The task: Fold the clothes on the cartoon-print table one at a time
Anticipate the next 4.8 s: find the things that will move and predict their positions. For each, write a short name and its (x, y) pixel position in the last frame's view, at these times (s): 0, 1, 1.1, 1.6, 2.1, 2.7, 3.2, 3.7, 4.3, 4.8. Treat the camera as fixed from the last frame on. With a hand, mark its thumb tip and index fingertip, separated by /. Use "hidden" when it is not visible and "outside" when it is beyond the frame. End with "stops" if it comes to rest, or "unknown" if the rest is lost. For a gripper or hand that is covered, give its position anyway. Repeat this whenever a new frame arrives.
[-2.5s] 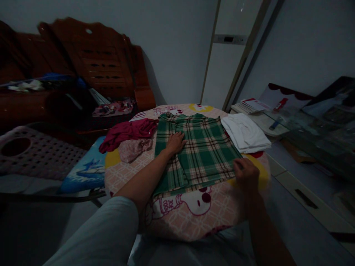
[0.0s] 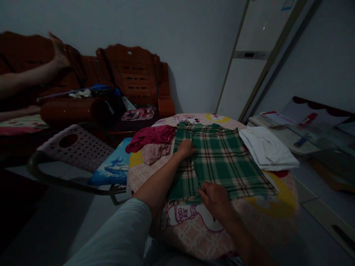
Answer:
green plaid shirt: (217, 161) (217, 162) (216, 162) (215, 162) (213, 162) (204, 155) (205, 160) (207, 161) (204, 160) (204, 162)
left hand: (196, 151)/(192, 149) (191, 141)/(193, 140) (193, 139)/(195, 138) (199, 137)/(196, 133) (214, 141)/(216, 135) (241, 149)/(239, 137) (222, 128)/(220, 129) (208, 132)/(206, 131) (199, 128)/(199, 124) (204, 150)/(208, 145)
right hand: (200, 190)/(202, 195) (200, 192)/(202, 198) (200, 192)/(202, 198) (199, 192)/(202, 198) (263, 176)/(264, 179) (231, 175)/(226, 176) (229, 178)/(222, 178) (216, 183)/(211, 184) (229, 178)/(225, 181) (251, 191)/(245, 183)

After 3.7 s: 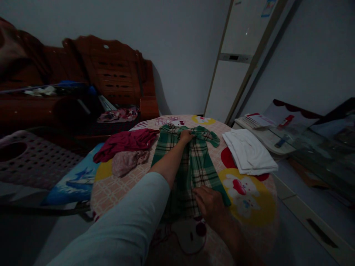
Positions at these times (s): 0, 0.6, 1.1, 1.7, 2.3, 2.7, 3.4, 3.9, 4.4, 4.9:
green plaid shirt: (190, 168) (187, 168) (186, 169) (185, 170) (184, 169) (185, 169) (184, 172) (184, 173) (185, 169) (186, 171)
left hand: (193, 136)/(191, 134) (182, 131)/(183, 128) (188, 156)/(192, 150) (188, 157)/(191, 151) (193, 207)/(202, 204) (199, 207)/(196, 205) (210, 182)/(202, 181) (215, 182)/(205, 181) (207, 200)/(201, 197) (198, 172)/(199, 172)
right hand: (197, 195)/(191, 197) (210, 190)/(207, 192) (233, 201)/(227, 192) (231, 201)/(225, 199) (230, 198)/(227, 198) (231, 198)/(227, 198) (210, 206)/(218, 185) (216, 199)/(220, 183) (232, 201)/(226, 192) (234, 205)/(230, 203)

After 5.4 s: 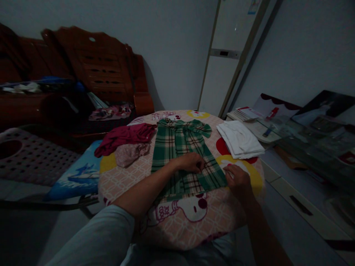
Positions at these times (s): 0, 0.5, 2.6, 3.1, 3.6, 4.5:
green plaid shirt: (185, 158) (186, 160) (189, 164) (189, 164) (189, 161) (188, 160)
left hand: (198, 172)/(200, 171) (198, 165)/(199, 165) (185, 135)/(186, 129) (186, 137)/(186, 130) (177, 129)/(180, 127) (176, 131)/(176, 133)
right hand: (227, 172)/(222, 171) (208, 150)/(206, 152) unknown

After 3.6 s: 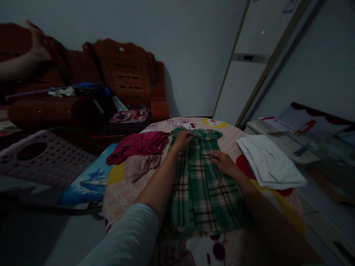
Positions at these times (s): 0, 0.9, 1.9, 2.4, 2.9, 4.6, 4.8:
green plaid shirt: (202, 179) (202, 178) (202, 178) (201, 178) (203, 178) (198, 171) (198, 160)
left hand: (192, 140)/(195, 137) (190, 141)/(190, 143) (192, 148)/(194, 142) (202, 153)/(206, 147) (202, 141)/(206, 138) unknown
right hand: (212, 160)/(208, 156) (187, 211)/(193, 214) (193, 225)/(191, 228) (215, 218)/(212, 212) (216, 219)/(208, 214) (242, 206)/(231, 201) (230, 162)/(223, 157)

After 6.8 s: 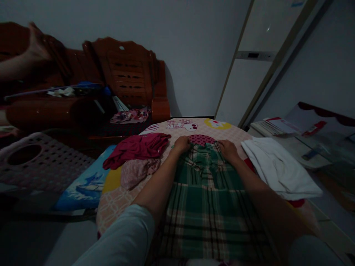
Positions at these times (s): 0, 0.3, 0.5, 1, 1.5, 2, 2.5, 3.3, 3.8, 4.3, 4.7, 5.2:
left hand: (188, 145)/(189, 143) (187, 143)/(188, 142) (186, 142)/(187, 141) (185, 137)/(185, 135) (185, 143)/(185, 140) (182, 139)/(184, 138) (185, 142)/(185, 140) (180, 137)/(183, 137) (183, 134)/(185, 133) (179, 136)/(181, 133) (179, 140)/(179, 137) (176, 136)/(176, 135)
right hand: (221, 144)/(218, 143) (221, 144)/(220, 144) (227, 144)/(226, 142) (227, 143)/(226, 141) (214, 146)/(214, 147) (226, 143)/(226, 146) (225, 147)/(224, 146) (227, 142)/(224, 143) (223, 140)/(222, 141) (216, 136)/(215, 136) (208, 145)/(204, 144) (200, 154)/(198, 152)

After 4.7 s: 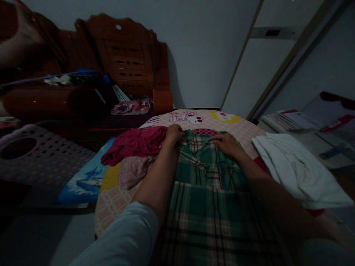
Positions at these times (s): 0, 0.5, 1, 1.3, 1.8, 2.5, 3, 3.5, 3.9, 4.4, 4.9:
left hand: (183, 134)/(182, 131) (179, 130)/(180, 128) (179, 127)/(181, 125) (183, 133)/(184, 128) (172, 137)/(174, 133) (174, 132)/(173, 132) (188, 129)/(191, 128) (184, 142)/(187, 135) (190, 131)/(191, 129) (192, 134)/(195, 130) (177, 131)/(182, 128)
right hand: (215, 141)/(210, 140) (206, 151)/(203, 148) (205, 152)/(201, 147) (205, 150)/(203, 145) (198, 166)/(199, 165) (200, 166)/(201, 167) (201, 166)/(203, 168) (203, 166)/(204, 168) (204, 166)/(205, 168) (206, 166)/(215, 169) (210, 149)/(202, 141)

